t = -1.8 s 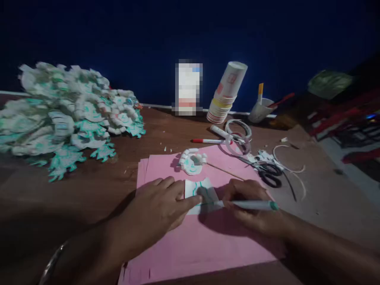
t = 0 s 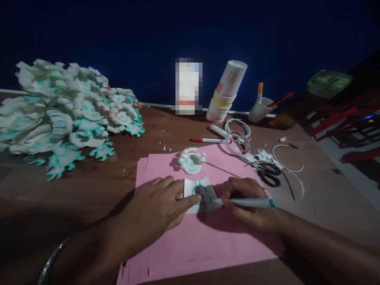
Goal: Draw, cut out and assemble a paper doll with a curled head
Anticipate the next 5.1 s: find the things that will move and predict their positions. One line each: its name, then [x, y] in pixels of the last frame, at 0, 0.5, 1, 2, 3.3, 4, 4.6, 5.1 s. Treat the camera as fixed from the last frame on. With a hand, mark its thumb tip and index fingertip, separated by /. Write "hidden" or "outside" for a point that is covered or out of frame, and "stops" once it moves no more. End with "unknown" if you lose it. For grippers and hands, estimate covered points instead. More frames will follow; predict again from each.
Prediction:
white marker with teal end: [246, 203] [245, 202] [245, 202] [246, 203] [239, 203] [239, 197] [239, 196] [235, 197]
left hand: [178, 204]/[196, 198] [178, 204]/[196, 199] [179, 205]/[196, 200] [178, 205]/[197, 200] [179, 203]/[193, 201] [193, 205]/[196, 203] stops
right hand: [224, 199]/[231, 206] [221, 195]/[223, 200] [222, 197]/[227, 202] [223, 199]/[230, 205] [219, 197]/[217, 196] [217, 191]/[218, 191] [217, 192]/[219, 193] [213, 193]/[215, 193]

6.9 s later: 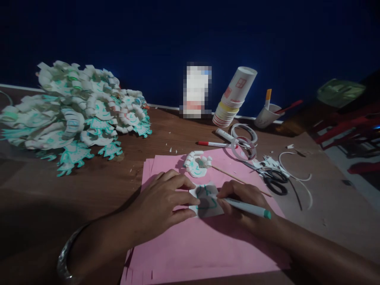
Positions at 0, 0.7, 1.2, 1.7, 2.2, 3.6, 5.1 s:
white marker with teal end: [243, 207] [247, 208] [237, 205] [234, 204] [240, 207] [242, 207] [248, 199]
left hand: [193, 212]/[198, 207] [192, 212]/[198, 207] [194, 211]/[198, 207] [194, 212]/[197, 208] [192, 212]/[198, 208] [192, 212]/[201, 204] [196, 208]/[208, 203]
right hand: [219, 202]/[221, 202] [221, 201]/[223, 204] [215, 203]/[215, 203] [213, 202]/[214, 201] [219, 202]/[220, 206] [222, 204]/[222, 206] [228, 194]/[229, 196]

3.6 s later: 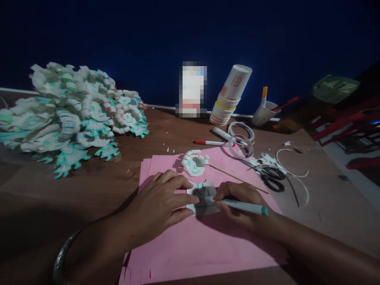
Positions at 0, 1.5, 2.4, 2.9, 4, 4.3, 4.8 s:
white marker with teal end: [239, 205] [244, 196] [248, 197] [249, 202] [233, 212] stops
left hand: [190, 211]/[198, 203] [194, 207]/[205, 202] [193, 207]/[206, 198] [192, 208]/[203, 197] stops
right hand: [219, 202]/[219, 205] [224, 192]/[226, 194] [228, 194]/[228, 197] [227, 198]/[228, 202] [212, 209]/[211, 212] [213, 210]/[213, 213] [215, 209]/[215, 213]

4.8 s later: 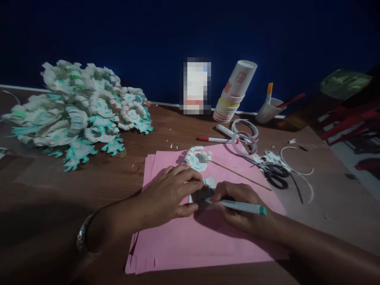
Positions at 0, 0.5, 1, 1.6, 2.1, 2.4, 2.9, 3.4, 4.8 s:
white marker with teal end: [237, 206] [239, 205] [242, 204] [244, 203] [249, 202] [248, 202] [250, 202] [258, 185] [238, 198]
right hand: [217, 203]/[217, 207] [219, 203]/[220, 206] [222, 202]/[222, 206] [225, 201]/[226, 205] [228, 201]/[230, 204] [227, 202]/[230, 205] [230, 201]/[231, 205] [237, 182]/[239, 189] [215, 196]/[216, 198]

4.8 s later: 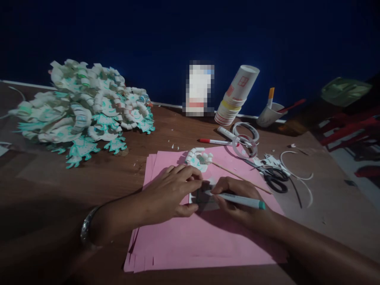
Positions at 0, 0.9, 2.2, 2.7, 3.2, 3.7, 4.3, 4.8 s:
left hand: [194, 204]/[203, 191] [195, 204]/[203, 190] [195, 205]/[202, 190] [195, 205]/[205, 188] [195, 205]/[204, 188] [196, 205]/[206, 187] [195, 204]/[208, 185] [195, 204]/[209, 184]

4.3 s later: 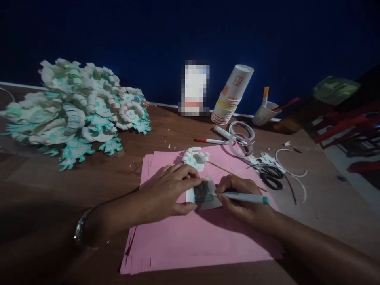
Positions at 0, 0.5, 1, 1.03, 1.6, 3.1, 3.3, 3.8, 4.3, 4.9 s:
white marker with teal end: [240, 197] [237, 198] [237, 198] [236, 198] [239, 197] [238, 194] [237, 194] [246, 187] [246, 186] [247, 195]
right hand: [219, 195]/[220, 198] [217, 197]/[217, 200] [216, 197]/[217, 201] [217, 197]/[217, 201] [218, 195]/[218, 199] [217, 190]/[218, 193] [218, 191]/[218, 193] [226, 184]/[228, 189] [227, 182]/[229, 189] [226, 196]/[228, 201]

